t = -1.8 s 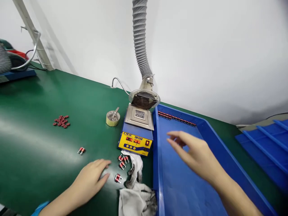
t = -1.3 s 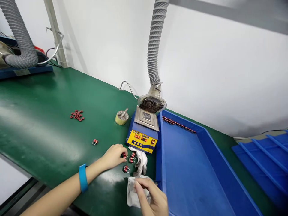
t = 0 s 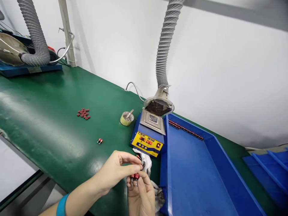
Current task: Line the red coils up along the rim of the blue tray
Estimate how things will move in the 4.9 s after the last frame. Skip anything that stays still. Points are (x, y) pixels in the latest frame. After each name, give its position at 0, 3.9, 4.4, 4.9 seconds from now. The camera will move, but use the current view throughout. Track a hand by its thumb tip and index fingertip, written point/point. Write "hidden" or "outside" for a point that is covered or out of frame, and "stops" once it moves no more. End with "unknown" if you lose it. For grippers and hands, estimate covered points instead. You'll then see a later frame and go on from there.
red coil with black core: (135, 176) (182, 129) (184, 130) hidden
right hand: (139, 176)/(137, 173) (184, 128)/(184, 129) (186, 127)/(186, 128) (184, 141)/(179, 147)

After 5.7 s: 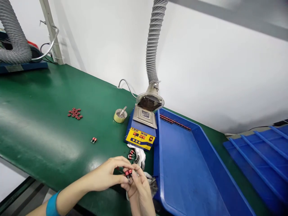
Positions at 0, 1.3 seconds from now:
left hand: (128, 183)/(136, 173) (131, 168)/(131, 166)

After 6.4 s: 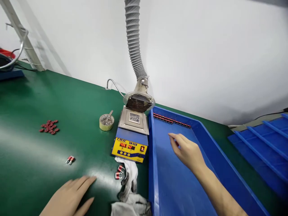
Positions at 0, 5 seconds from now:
red coil with black core: (118, 176) (176, 125)
right hand: (171, 137)/(166, 135) (178, 123)/(178, 124)

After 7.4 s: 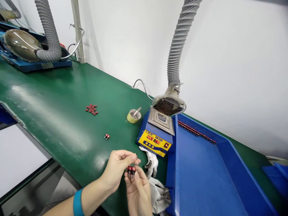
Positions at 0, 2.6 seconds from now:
red coil with black core: (131, 170) (191, 116)
right hand: (135, 172)/(135, 166) (191, 111)/(191, 111)

